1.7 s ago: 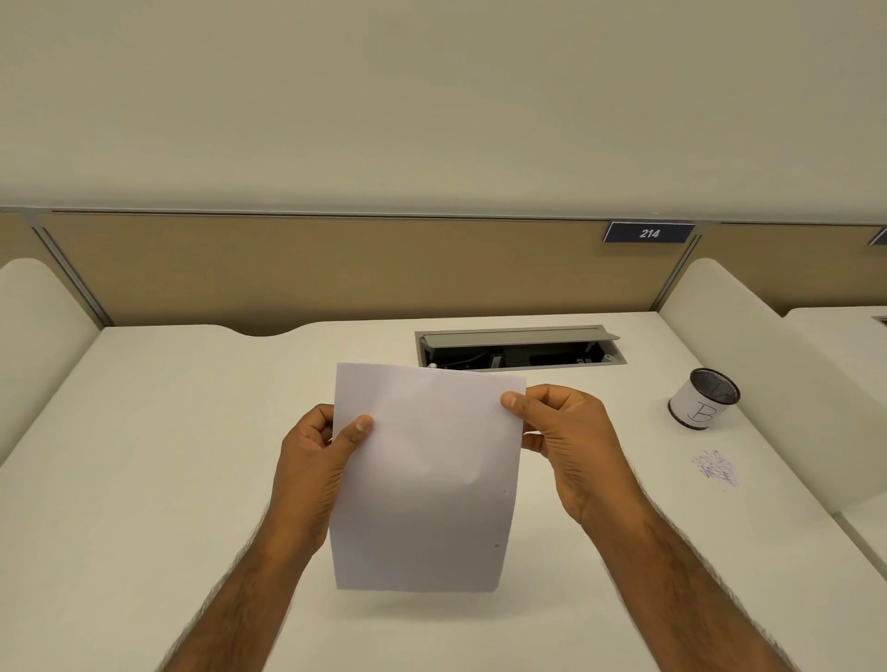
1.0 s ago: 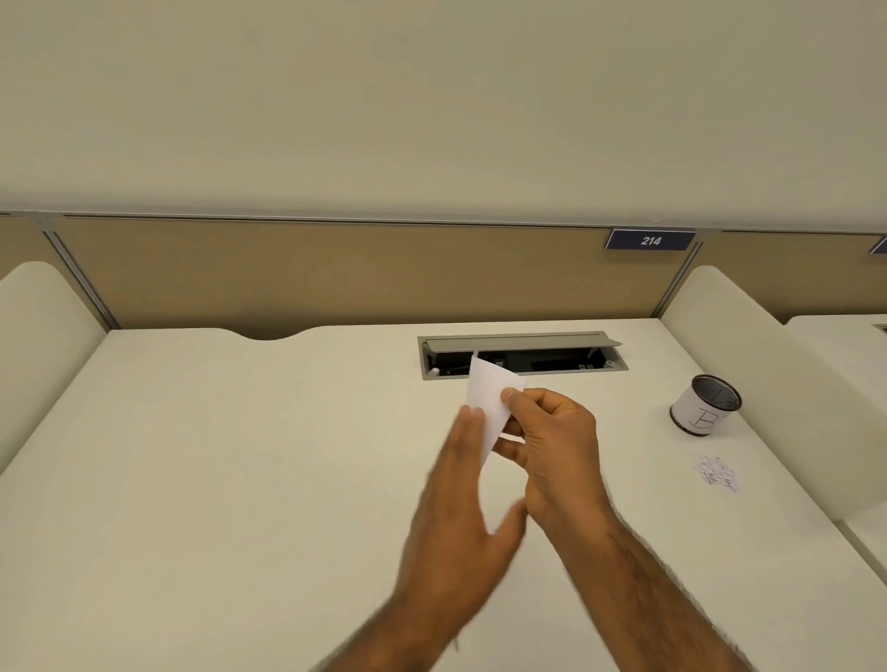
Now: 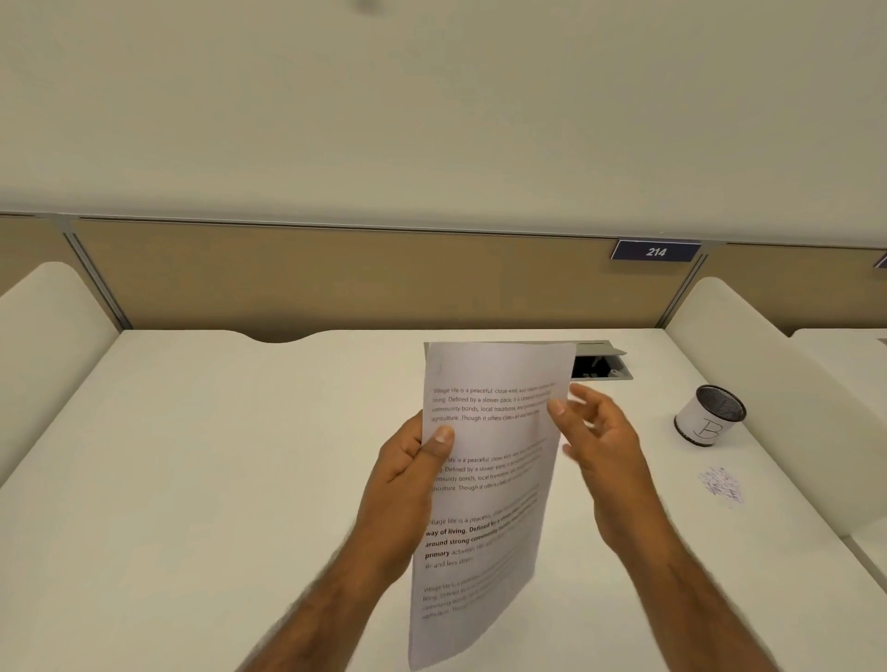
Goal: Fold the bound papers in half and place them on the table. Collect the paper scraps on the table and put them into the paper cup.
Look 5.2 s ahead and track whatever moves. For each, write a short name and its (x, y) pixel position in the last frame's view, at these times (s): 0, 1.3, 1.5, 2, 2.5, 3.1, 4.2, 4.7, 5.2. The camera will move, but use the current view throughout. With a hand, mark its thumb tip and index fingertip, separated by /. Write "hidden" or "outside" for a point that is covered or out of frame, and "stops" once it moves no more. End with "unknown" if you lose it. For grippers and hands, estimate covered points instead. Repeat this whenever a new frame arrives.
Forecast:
printed white paper sheets: (485, 492) (476, 561) (475, 563) (479, 543) stops
left hand: (446, 428)/(474, 419) (427, 508)/(412, 480) (442, 521)/(417, 480) (443, 530)/(419, 488) (444, 528)/(420, 485) (445, 529)/(422, 486) (484, 512)/(457, 465) (665, 492)/(629, 442) (709, 492)/(676, 449)
right hand: (550, 403)/(560, 388) (520, 531)/(529, 534) (521, 528)/(532, 536) (463, 479)/(456, 481) (441, 473)/(431, 472) (431, 474)/(424, 471) (527, 502)/(525, 507) (684, 485)/(682, 490) (785, 438)/(780, 442)

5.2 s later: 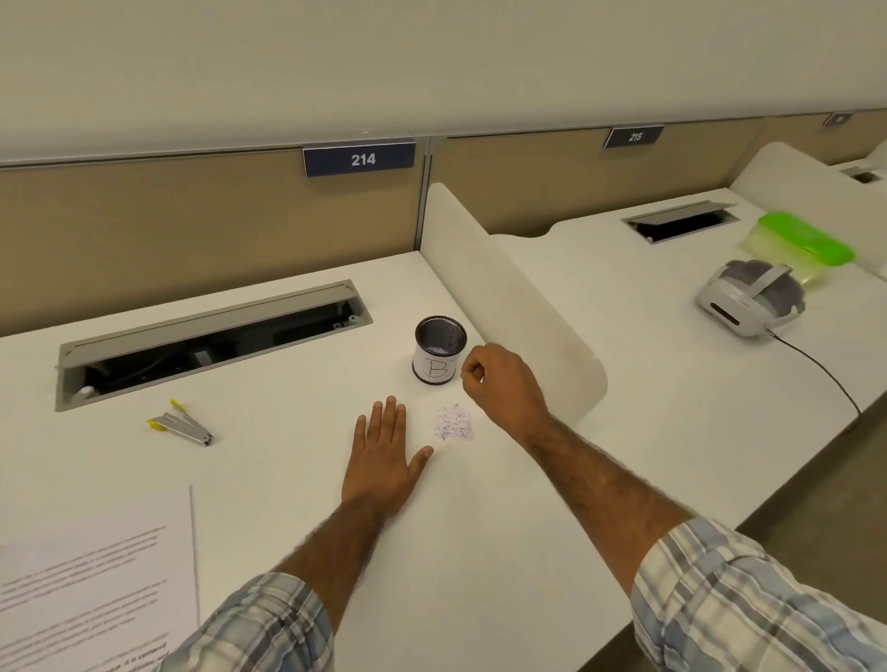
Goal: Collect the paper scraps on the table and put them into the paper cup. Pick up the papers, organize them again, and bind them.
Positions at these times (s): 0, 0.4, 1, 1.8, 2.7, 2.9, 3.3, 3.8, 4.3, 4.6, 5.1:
printed white paper sheets: (90, 603) (90, 603) (90, 603) (90, 603) (90, 603) (90, 603) (87, 667) outside outside outside outside
left hand: (426, 445)/(397, 403) (433, 443)/(403, 401) (430, 440)/(403, 398) (433, 440)/(404, 400) outside outside outside outside outside outside outside
right hand: (474, 371)/(472, 377) (467, 319)/(462, 324) (452, 315)/(449, 323) (425, 340)/(427, 342) (163, 571)/(178, 506) (154, 563)/(170, 502) (117, 565)/(156, 542) (41, 604)/(34, 582) (5, 584)/(8, 544) (43, 585)/(22, 563) (7, 607)/(21, 556)

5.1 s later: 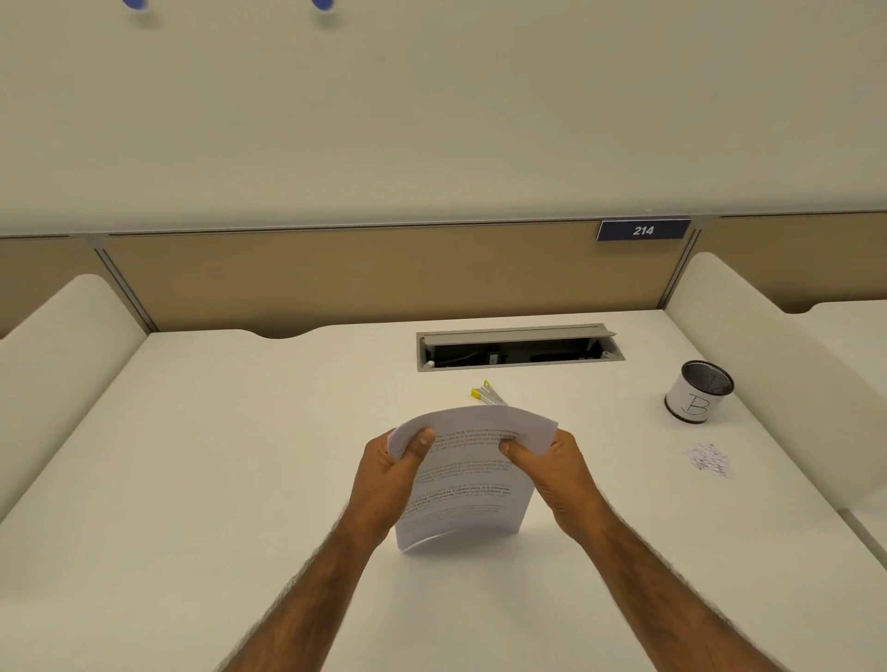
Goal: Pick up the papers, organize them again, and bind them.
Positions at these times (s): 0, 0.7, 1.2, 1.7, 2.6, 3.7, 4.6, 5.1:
printed white paper sheets: (467, 475) (465, 469) (465, 457) (461, 385) (472, 432) (471, 478) (439, 424) (432, 396)
left hand: (427, 425)/(446, 425) (416, 403)/(445, 401) (406, 400)/(423, 394) (356, 367)/(372, 351) (402, 439)/(406, 429) (406, 481)/(407, 472) (375, 420)/(382, 421) (370, 397)/(377, 390)
right hand: (500, 440)/(499, 419) (505, 430)/(501, 413) (508, 455)/(502, 443) (526, 445)/(531, 412) (544, 437)/(542, 424) (533, 484)/(530, 465) (526, 375)/(507, 404) unknown

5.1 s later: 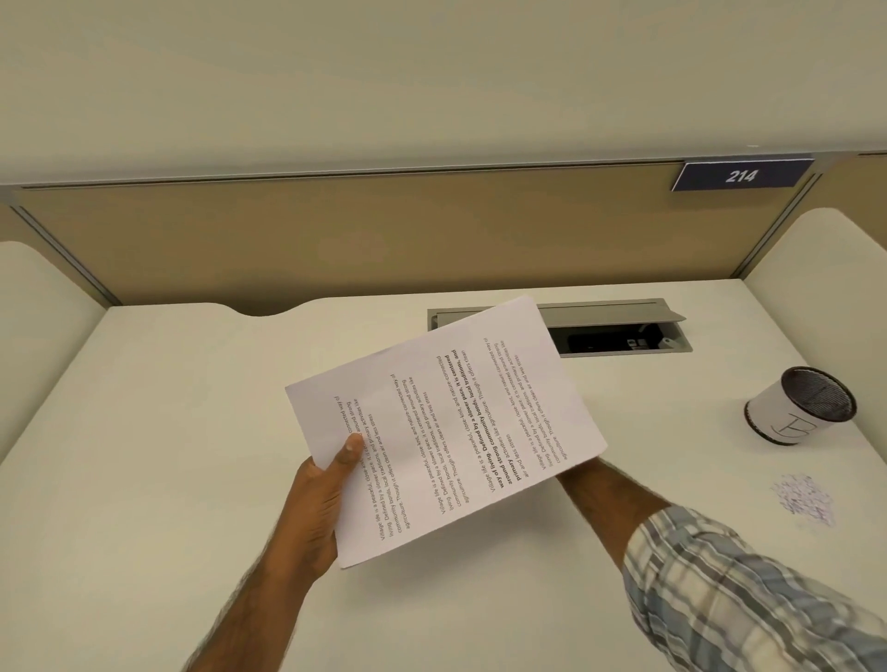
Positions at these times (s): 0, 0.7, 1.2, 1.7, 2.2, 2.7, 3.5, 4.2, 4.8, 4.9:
printed white paper sheets: (446, 430) (492, 416) (521, 442) (533, 457) (553, 481) (563, 481) (571, 483) (557, 490) (435, 467) (429, 468)
small silver and yellow stapler: hidden (516, 634) outside outside outside outside outside outside (526, 544) (528, 527)
left hand: (360, 441)/(371, 426) (407, 436)/(413, 420) (423, 460)/(426, 444) (426, 468)/(433, 454) (447, 490)/(458, 478) (452, 490)/(463, 478) (457, 495)/(469, 477) (451, 499)/(462, 483) (355, 476)/(368, 461) (349, 474)/(361, 463)

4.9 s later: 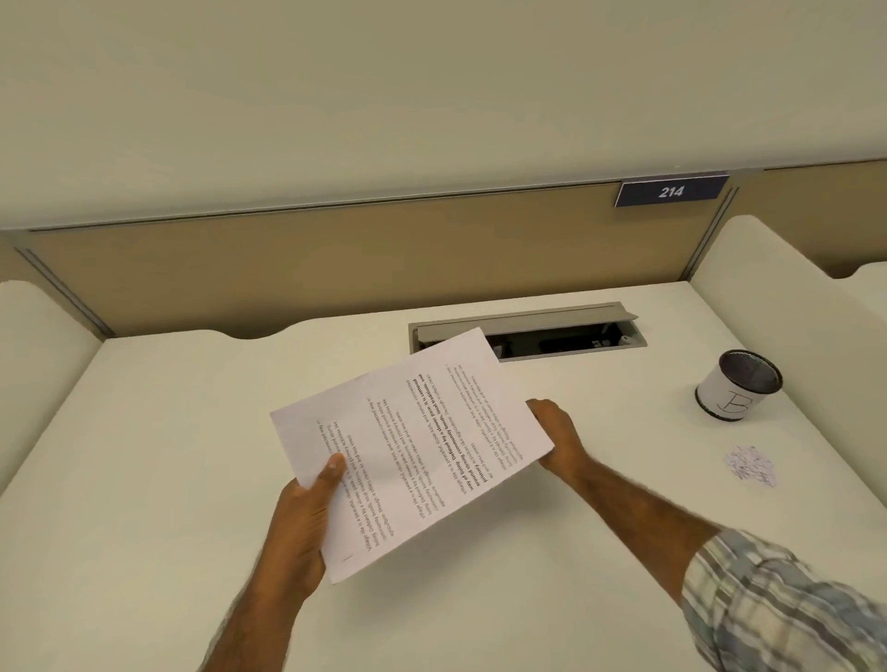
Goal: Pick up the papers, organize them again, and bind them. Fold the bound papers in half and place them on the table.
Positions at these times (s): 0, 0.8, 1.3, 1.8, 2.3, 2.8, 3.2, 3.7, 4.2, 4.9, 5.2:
printed white paper sheets: (413, 450) (443, 479) (487, 549) (511, 609) (486, 601) (496, 613) (497, 611) (464, 549) (457, 536) (456, 547) (464, 572)
small silver and yellow stapler: (502, 489) (518, 397) (530, 402) stops
left hand: (343, 459)/(353, 450) (375, 457)/(388, 466) (393, 487)/(391, 506) (375, 504)/(374, 520) (420, 567)/(439, 540) (446, 588)/(455, 552) (452, 587)/(464, 558) (404, 510)/(431, 492) (372, 521)/(407, 464) (380, 551)/(398, 506) (421, 599)/(425, 546)
right hand: (515, 429)/(517, 427) (501, 365)/(496, 385) (529, 525)/(518, 525) (569, 577)/(547, 555) (546, 593)/(529, 556) (547, 591)/(541, 555) (544, 585)/(538, 548) (483, 602)/(550, 491) (503, 549)/(472, 515) (535, 542)/(519, 520) (523, 557)/(511, 540)

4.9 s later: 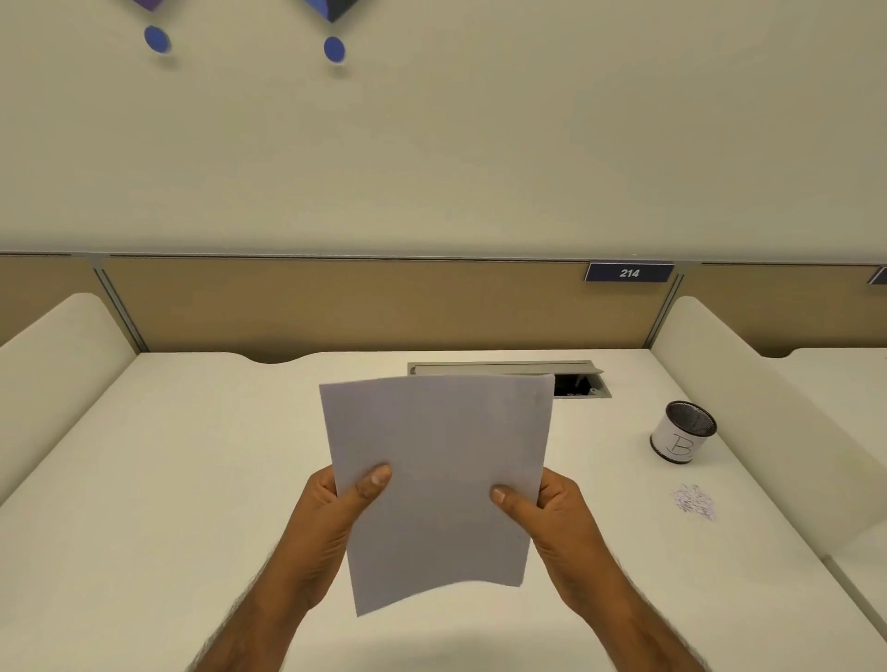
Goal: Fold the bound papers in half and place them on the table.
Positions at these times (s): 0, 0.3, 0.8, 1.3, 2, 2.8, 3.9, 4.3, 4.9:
printed white paper sheets: (438, 485) (442, 519) (446, 533) (440, 536) (446, 515) (426, 456) (281, 459) (299, 455) (344, 405)
left hand: (385, 474)/(397, 459) (410, 522)/(414, 497) (412, 526)/(419, 516) (400, 517)/(409, 507) (396, 468)/(401, 451) (372, 429)/(389, 422) (182, 442)/(225, 429) (246, 438)/(265, 441) (310, 392)/(322, 402)
right hand: (495, 486)/(486, 471) (488, 517)/(480, 502) (500, 507)/(492, 494) (507, 485)/(495, 475) (523, 400)/(517, 401) (461, 443)/(514, 381) (320, 498)/(320, 474) (360, 486)/(353, 487) (383, 424)/(380, 425)

